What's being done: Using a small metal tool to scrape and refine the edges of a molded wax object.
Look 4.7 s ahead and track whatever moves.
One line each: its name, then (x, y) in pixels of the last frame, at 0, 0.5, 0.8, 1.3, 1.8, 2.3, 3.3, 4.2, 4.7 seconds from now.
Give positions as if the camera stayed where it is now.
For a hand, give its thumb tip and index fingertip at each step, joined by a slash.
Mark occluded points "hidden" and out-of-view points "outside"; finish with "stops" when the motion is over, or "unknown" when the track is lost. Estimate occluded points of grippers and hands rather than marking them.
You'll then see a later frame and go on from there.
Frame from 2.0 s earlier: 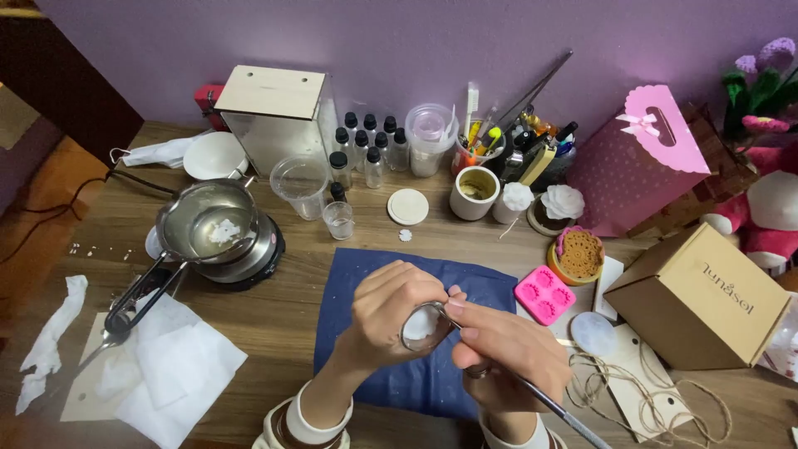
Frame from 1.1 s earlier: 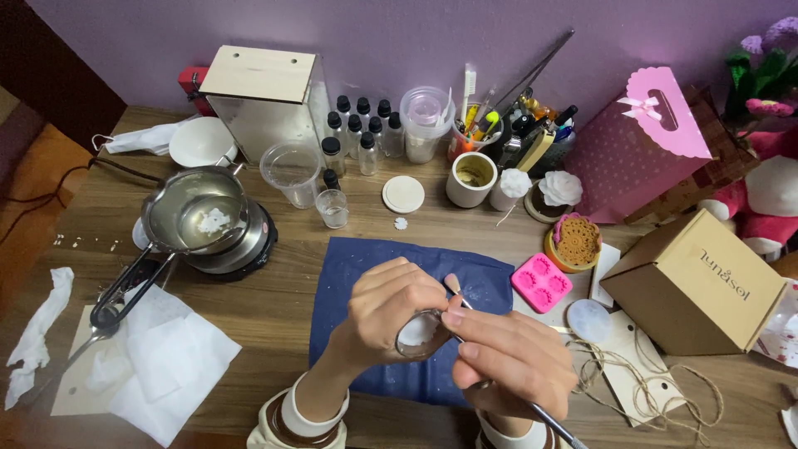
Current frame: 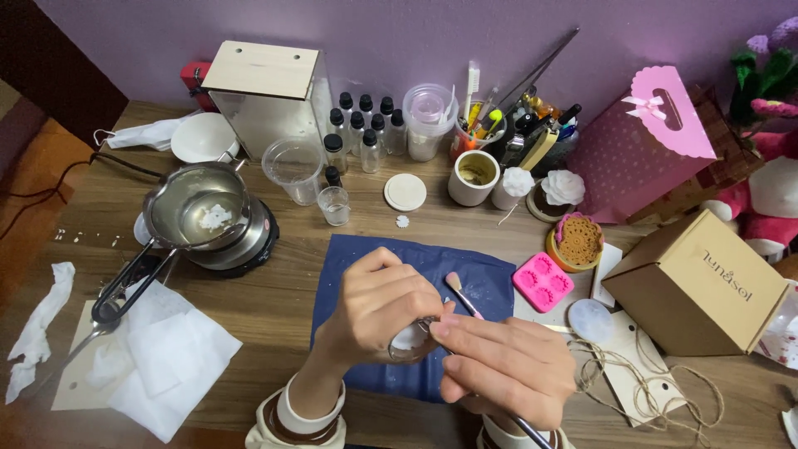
small clear glass with white wax: (410, 337) (420, 325) (419, 334) (425, 328) (420, 326) (436, 327) (419, 336) (420, 331) (420, 326)
thin metal scraping tool: (493, 394) (497, 385) (499, 392) (500, 387) (508, 401) (517, 392) (502, 398) (490, 388) (492, 384)
left hand: (451, 303)/(433, 316) (454, 311)/(439, 304) (458, 312)/(443, 310) (456, 327)/(437, 303) (451, 336)/(425, 297) (468, 322)/(458, 299) (466, 305)/(449, 304) (467, 292)/(448, 297) (465, 298)/(449, 295)
right hand: (441, 385)/(448, 359) (448, 376)/(458, 346) (447, 384)/(454, 358) (452, 378)/(461, 352) (460, 393)/(466, 362) (476, 384)/(480, 354) (456, 388)/(461, 357) (446, 375)/(455, 350) (446, 374)/(452, 348)

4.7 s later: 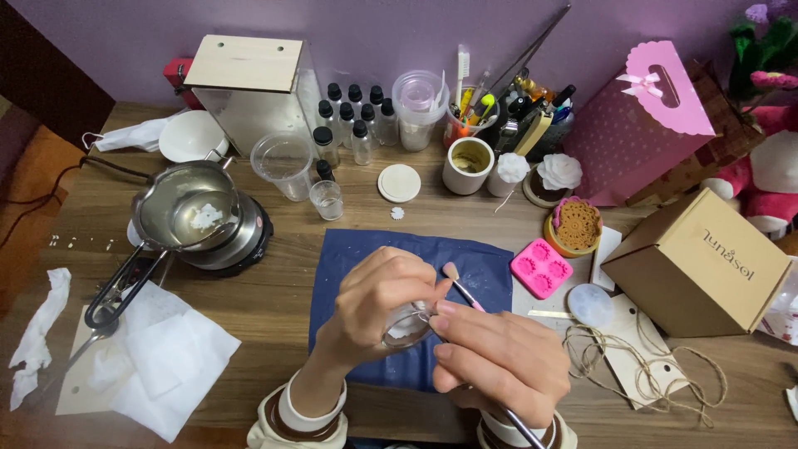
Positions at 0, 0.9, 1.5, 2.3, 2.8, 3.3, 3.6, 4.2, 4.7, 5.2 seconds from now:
small clear glass with white wax: (407, 323) (412, 322) (417, 333) (421, 337) (407, 334) (409, 337) (416, 341) (403, 339) (410, 319) (420, 349)
thin metal scraping tool: (480, 380) (495, 387) (503, 393) (504, 393) (488, 394) (487, 393) (499, 397) (480, 393) (491, 392) (492, 400)
left hand: (452, 293)/(435, 291) (437, 322)/(404, 299) (460, 309)/(421, 306) (460, 310)/(428, 308) (453, 294)/(423, 303) (455, 300)/(418, 308) (463, 307)/(427, 313) (448, 299)/(416, 306) (449, 273)/(424, 287) (467, 310)/(442, 318)
right hand: (433, 372)/(439, 344) (450, 379)/(458, 351) (458, 384)/(461, 353) (463, 385)/(467, 356) (446, 382)/(448, 357) (439, 374)/(446, 350) (449, 382)/(457, 357) (437, 387)/(438, 360) (455, 386)/(455, 357) (452, 395)/(455, 369)

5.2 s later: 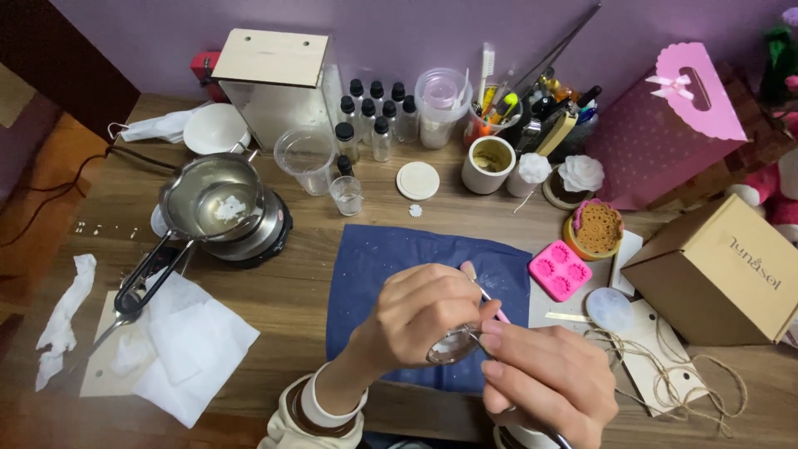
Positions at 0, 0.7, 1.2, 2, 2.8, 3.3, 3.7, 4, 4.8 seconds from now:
small clear glass with white wax: (451, 344) (435, 310) (433, 303) (434, 313) (418, 308) (431, 319) (403, 303) (406, 320) (424, 316)
thin metal scraping tool: (524, 398) (527, 387) (540, 380) (518, 382) (526, 414) (513, 397) (568, 400) (630, 377) (631, 378)
left hand: (500, 307)/(474, 314) (486, 320)/(438, 274) (486, 264)/(443, 269) (486, 265)/(449, 279) (473, 262)/(429, 275) (483, 275)/(443, 285) (468, 278)/(429, 279) (486, 326)/(468, 291) (487, 277)/(478, 262)
right hand: (484, 391)/(485, 365) (517, 411)/(491, 351) (501, 377)/(493, 342) (479, 388)/(475, 352) (503, 407)/(503, 402) (476, 408)/(479, 367) (549, 420)/(524, 377) (581, 375)/(551, 341) (604, 378)/(569, 346)

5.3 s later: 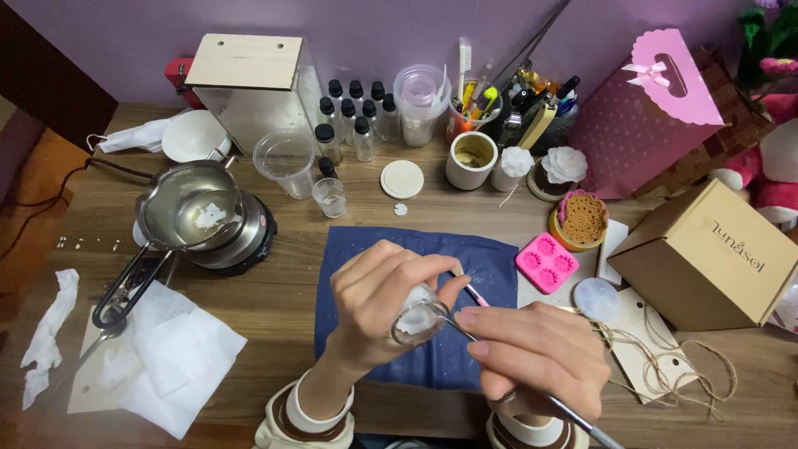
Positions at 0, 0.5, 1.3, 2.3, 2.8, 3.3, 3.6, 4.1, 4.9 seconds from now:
thin metal scraping tool: (519, 374) (507, 377) (501, 380) (494, 378) (491, 373) (491, 363) (492, 361) (489, 356) (492, 350)
left hand: (466, 274)/(451, 266) (458, 279)/(436, 297) (461, 280)/(440, 295) (465, 271)/(432, 277) (460, 266)/(433, 269) (461, 265)/(433, 272) (458, 265)/(433, 270) (460, 263)/(428, 265) (452, 255)/(424, 259)
right hand: (488, 383)/(473, 343) (468, 385)/(457, 349) (454, 384)/(449, 345) (453, 384)/(450, 345) (448, 368)/(444, 335) (452, 368)/(448, 332) (452, 355)/(448, 327) (448, 349)/(441, 322) (454, 342)/(445, 312)

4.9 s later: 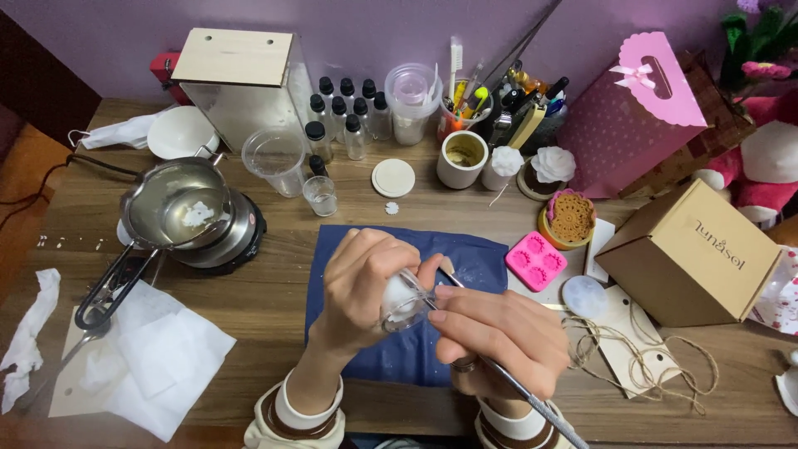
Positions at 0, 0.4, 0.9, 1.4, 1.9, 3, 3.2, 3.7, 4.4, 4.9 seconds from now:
small clear glass with white wax: (401, 302) (399, 301) (413, 300) (417, 283) (368, 263) (349, 269) (349, 270) (354, 274) (335, 268) (349, 282)
thin metal scraping tool: (480, 353) (481, 355) (492, 360) (502, 355) (435, 351) (417, 346) (418, 347) (419, 351) (421, 356) (428, 363)
left hand: (441, 258)/(413, 262) (446, 258)/(415, 259) (453, 266)/(435, 269) (449, 293)/(432, 251) (335, 228)/(368, 223) (316, 238)/(347, 240) (314, 238)/(347, 240) (319, 242)/(349, 243) (304, 244)/(328, 226) (319, 258)/(351, 256)
right hand: (442, 345)/(433, 315) (442, 355)/(434, 320) (457, 355)/(442, 323) (455, 347)/(447, 313) (416, 333)/(387, 304) (389, 324)/(372, 309) (391, 325)/(371, 308) (399, 322)/(372, 312) (394, 336)/(370, 316) (400, 323)/(376, 316)

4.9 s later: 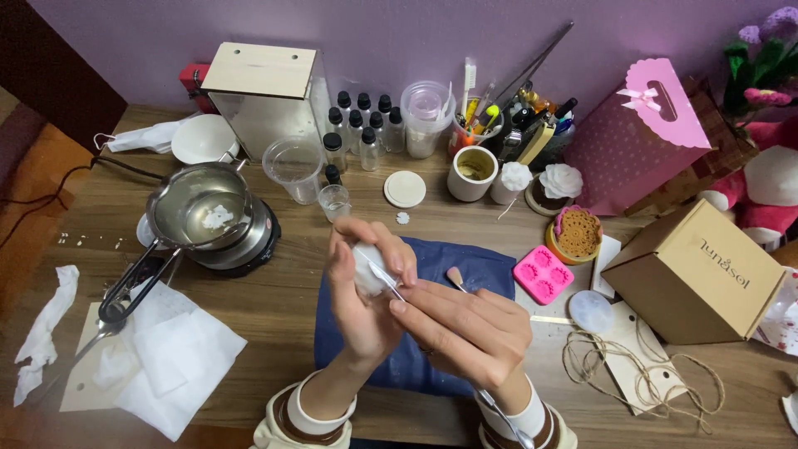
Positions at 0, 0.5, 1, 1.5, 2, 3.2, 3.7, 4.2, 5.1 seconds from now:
small clear glass with white wax: (370, 271) (376, 277) (359, 266) (370, 275) (366, 277) (327, 242) (336, 248) (342, 256) (353, 268)
thin metal scraping tool: (443, 349) (447, 345) (435, 353) (438, 346) (439, 341) hidden hidden (531, 351) (446, 356)
left hand: (344, 246)/(372, 247) (352, 246)/(376, 254) (331, 234)/(354, 247) (345, 239)/(364, 253) (348, 240)/(363, 260) (298, 208)/(317, 219) (310, 212)/(328, 224) (317, 224)/(336, 237) (326, 234)/(347, 250)
right hand: (417, 311)/(394, 304) (415, 322)/(395, 309) (404, 333)/(384, 314) (409, 326)/(393, 301) (412, 325)/(390, 303) unknown

